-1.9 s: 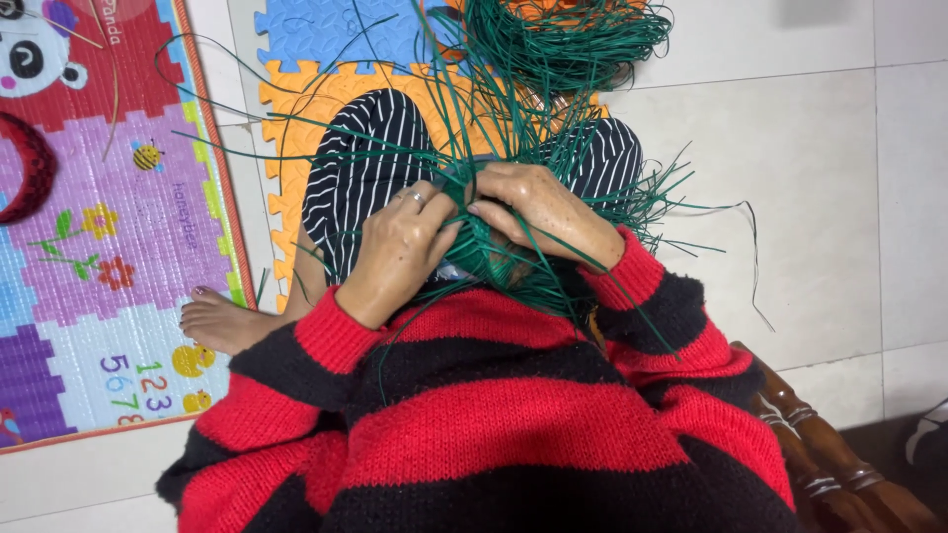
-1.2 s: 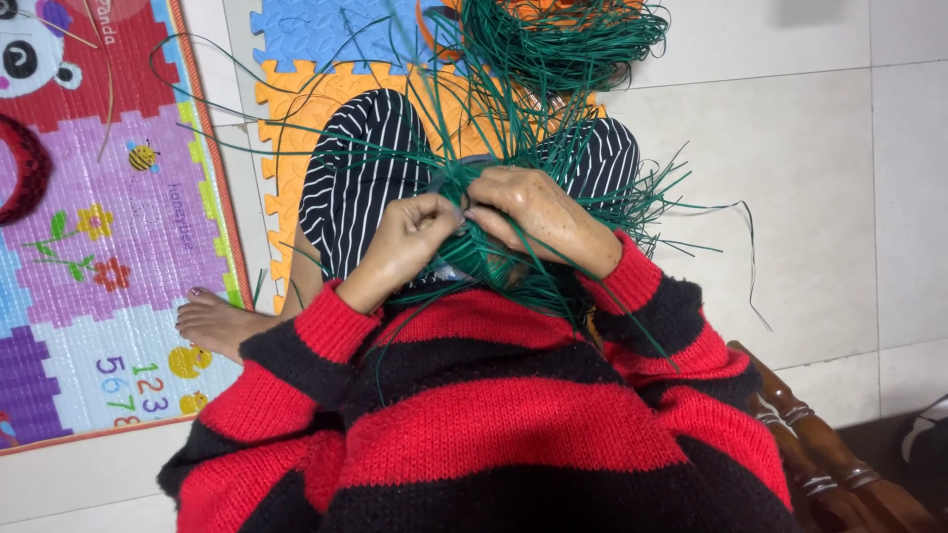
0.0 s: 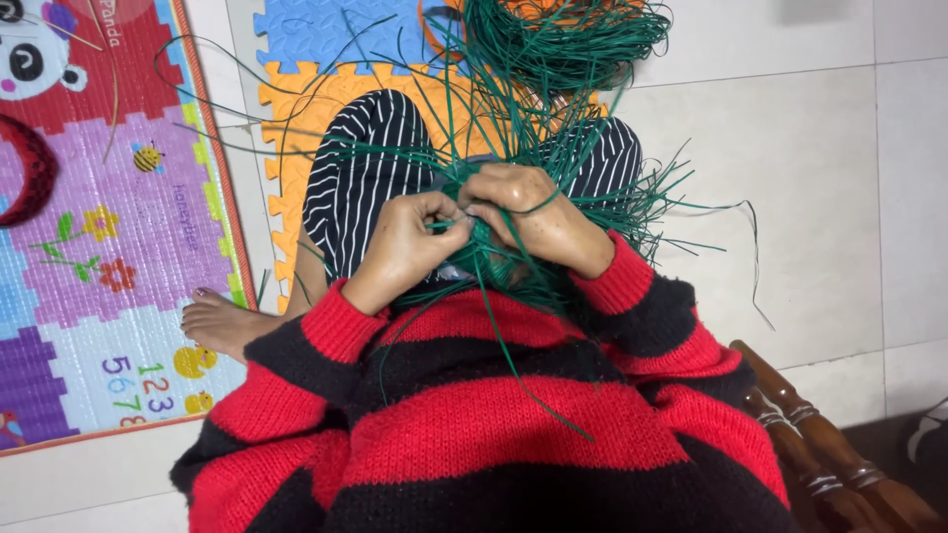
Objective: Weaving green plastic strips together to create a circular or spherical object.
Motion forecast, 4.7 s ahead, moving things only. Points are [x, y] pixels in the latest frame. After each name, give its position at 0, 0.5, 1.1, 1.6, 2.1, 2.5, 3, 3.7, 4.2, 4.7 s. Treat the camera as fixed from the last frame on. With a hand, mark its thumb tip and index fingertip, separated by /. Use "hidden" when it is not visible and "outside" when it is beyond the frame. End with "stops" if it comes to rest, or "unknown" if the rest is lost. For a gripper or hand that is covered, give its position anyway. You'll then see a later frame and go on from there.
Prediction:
green woven plastic piece on a round form: [492, 237] [491, 237] [487, 235] [488, 230] [492, 233] [490, 231] [497, 226] [504, 223] [513, 218] [494, 225]
left hand: [464, 226]/[460, 221] [458, 216]/[463, 221] [467, 224]/[463, 222] [460, 215]/[465, 222] [476, 217]/[471, 227] [477, 205]/[471, 226] [474, 199]/[469, 224] [467, 208]/[467, 221] [467, 205]/[465, 218] [545, 350]/[567, 313]
right hand: [469, 206]/[469, 207] [476, 214]/[476, 206] [482, 212]/[487, 205] [490, 217]/[487, 218] [503, 214]/[510, 210] [489, 243]/[505, 245] [500, 282]/[520, 270] [647, 269]/[637, 280] [796, 315]/[784, 316] [643, 360]/[647, 356]

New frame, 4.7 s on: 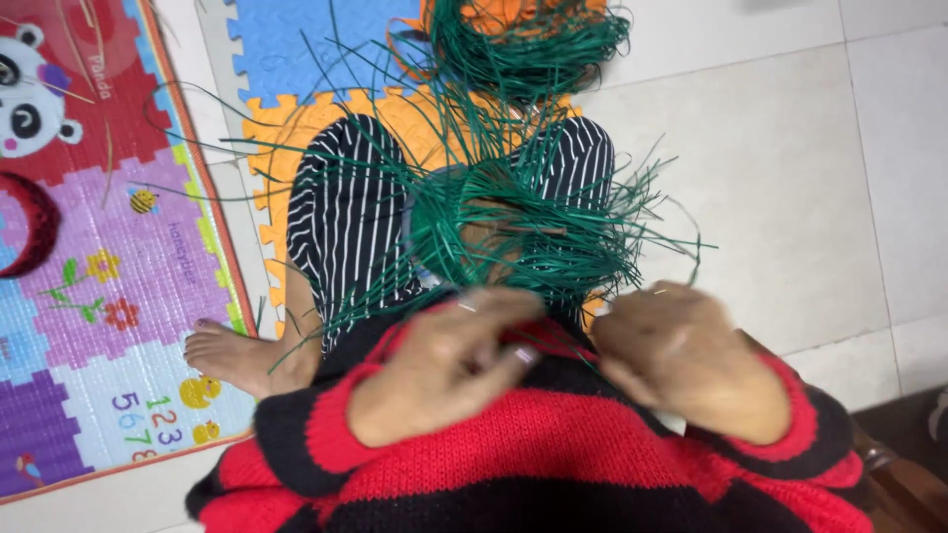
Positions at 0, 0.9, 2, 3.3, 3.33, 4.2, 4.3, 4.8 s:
green woven plastic piece on a round form: [471, 228] [471, 228] [453, 236] [458, 239] [458, 239] [460, 235] stops
long green plastic strip: hidden hidden hidden hidden hidden [423, 217] [411, 217] [484, 213]
left hand: [510, 347]/[528, 309] [541, 345]/[535, 334] [379, 250]/[389, 255] [264, 262]/[246, 239] [286, 254]/[275, 233] [379, 211]/[381, 211] [347, 210]/[348, 211] [95, 248]/[92, 248]
right hand: [613, 350]/[617, 346] [545, 341]/[560, 351] [469, 222]/[469, 217] [464, 221]/[465, 221] [463, 222]/[463, 220] [462, 227]/[462, 226] [469, 228]/[468, 227] [520, 219]/[516, 222]

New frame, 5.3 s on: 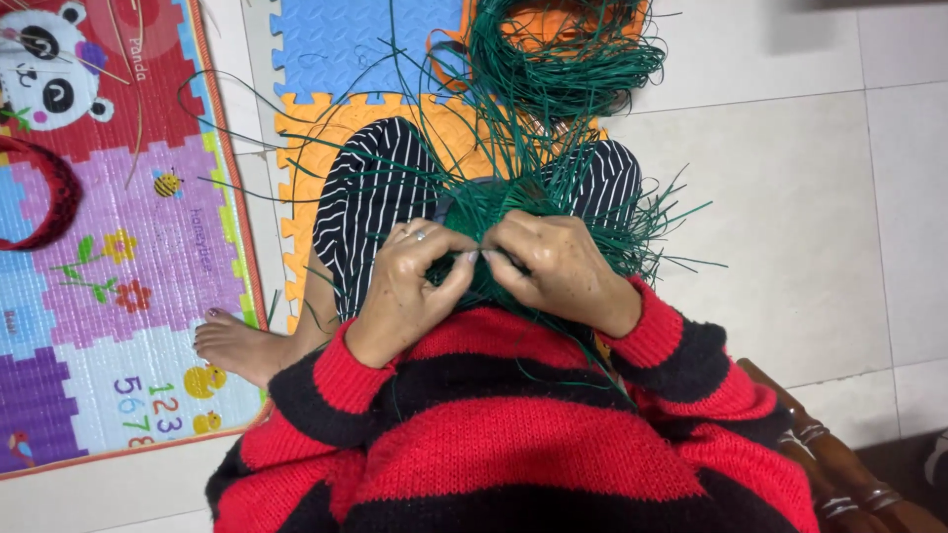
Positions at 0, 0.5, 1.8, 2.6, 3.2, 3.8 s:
long green plastic strip: [480, 249] [439, 248] [530, 206] [520, 199] [596, 166] [484, 249]
left hand: [467, 253]/[472, 252] [308, 222]/[306, 202] [469, 253]/[475, 261] [479, 250]/[482, 261] [443, 289]/[444, 302] [488, 261]/[488, 282]
right hand: [486, 248]/[490, 249] [485, 257]/[491, 258] [628, 138]/[629, 111] [567, 134]/[561, 135] [762, 43]/[753, 41] [505, 258]/[487, 253]

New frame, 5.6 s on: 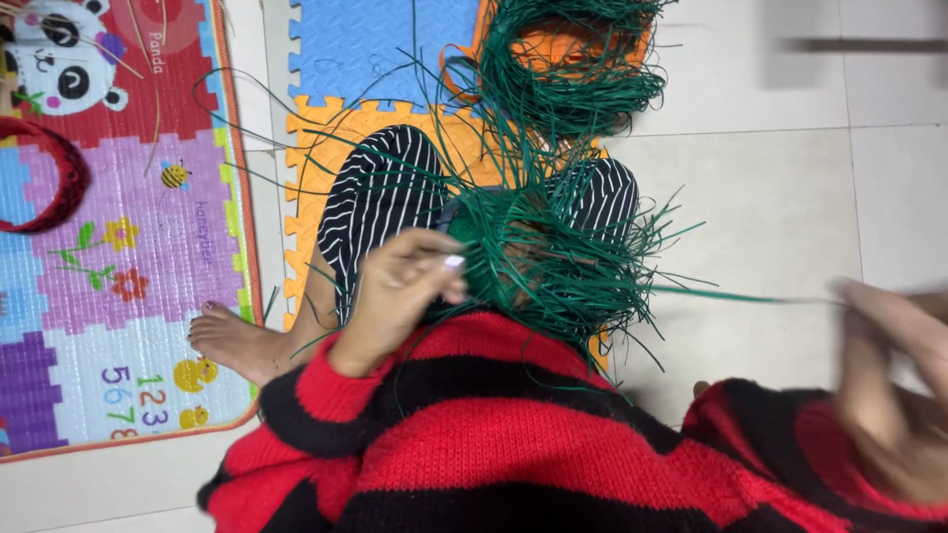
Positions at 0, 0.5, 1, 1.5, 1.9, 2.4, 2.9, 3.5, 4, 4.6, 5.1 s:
left hand: [451, 266]/[451, 245] [466, 254]/[462, 243] [421, 267]/[421, 273] [356, 283]/[357, 279] [354, 274]/[351, 272] [485, 248]/[480, 248] [478, 243]/[481, 243] [479, 245]/[482, 245] [481, 249]/[484, 246] [484, 248]/[486, 242] [489, 245]/[491, 238]
right hand: [841, 301]/[844, 286] [515, 249]/[511, 239] [508, 251]/[502, 225] [511, 250]/[514, 242] [515, 249]/[517, 241] [509, 251]/[513, 246] [515, 253]/[514, 237] [496, 245]/[493, 245] [500, 237]/[500, 230] [499, 239]/[497, 239] [507, 237]/[502, 224]

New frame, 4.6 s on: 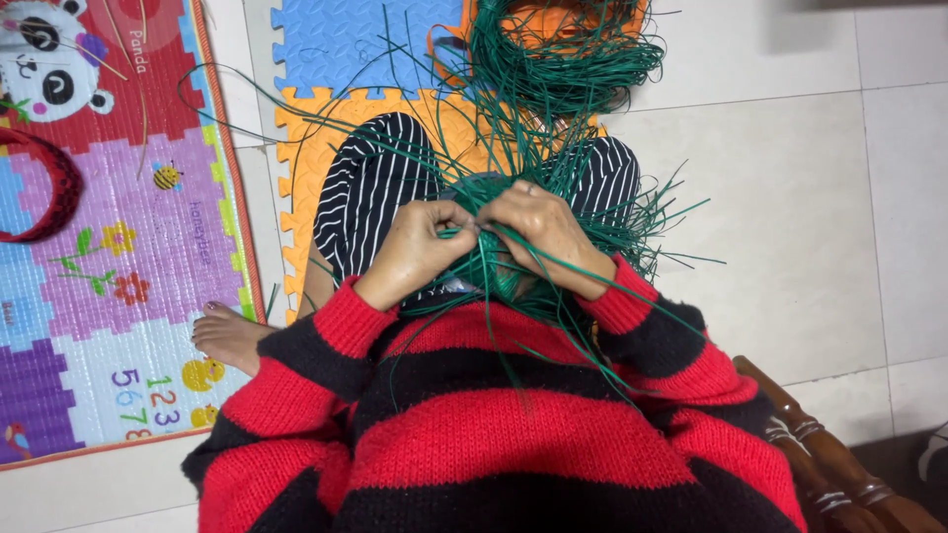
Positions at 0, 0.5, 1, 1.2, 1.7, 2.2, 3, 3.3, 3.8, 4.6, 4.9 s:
left hand: [471, 234]/[474, 227] [475, 230]/[478, 223] [477, 231]/[475, 230] [475, 230]/[475, 229] [481, 226]/[478, 233] [479, 219]/[474, 238] [486, 203]/[469, 242] [490, 215]/[472, 243] stops
right hand: [483, 223]/[481, 224] [492, 221]/[487, 207] [491, 210]/[490, 206] [499, 216]/[508, 215] [509, 221]/[516, 221] [505, 299]/[510, 299] [497, 260]/[512, 242] [487, 263]/[505, 245] [515, 262]/[517, 248] [625, 314]/[619, 317] [753, 356]/[740, 353]

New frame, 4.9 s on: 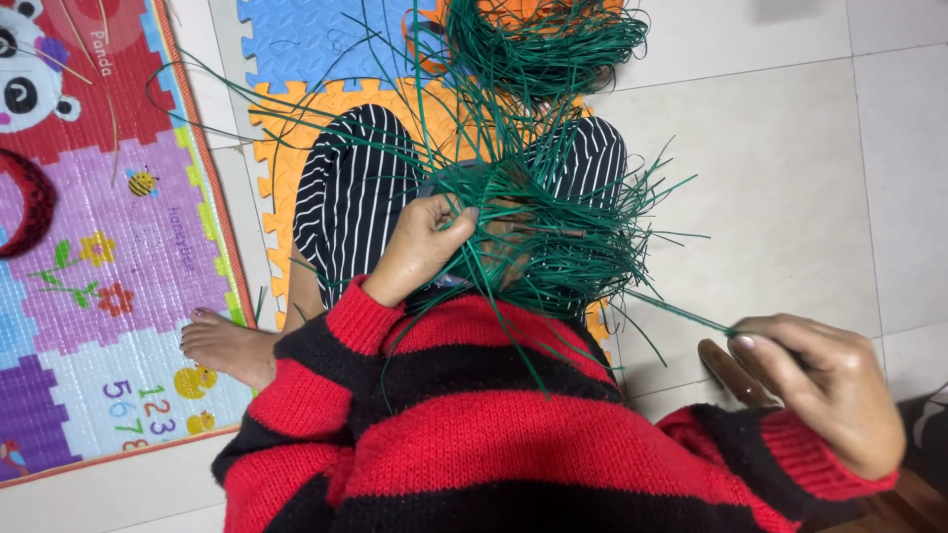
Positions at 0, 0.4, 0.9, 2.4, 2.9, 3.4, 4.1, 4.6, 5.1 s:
left hand: [471, 216]/[460, 238] [471, 218]/[457, 239] [483, 237]/[463, 224] [464, 170]/[449, 164] [454, 173]/[445, 173] [443, 177]/[440, 180] [445, 162]/[458, 170] [458, 177]/[464, 174] [350, 166]/[358, 166]
right hand: [747, 341]/[734, 338] [869, 312]/[880, 303] [524, 253]/[525, 253] [552, 257]/[552, 252] [518, 260]/[532, 262] [510, 248]/[523, 254] [513, 253]/[529, 260] [533, 266]/[553, 264] [672, 27]/outside

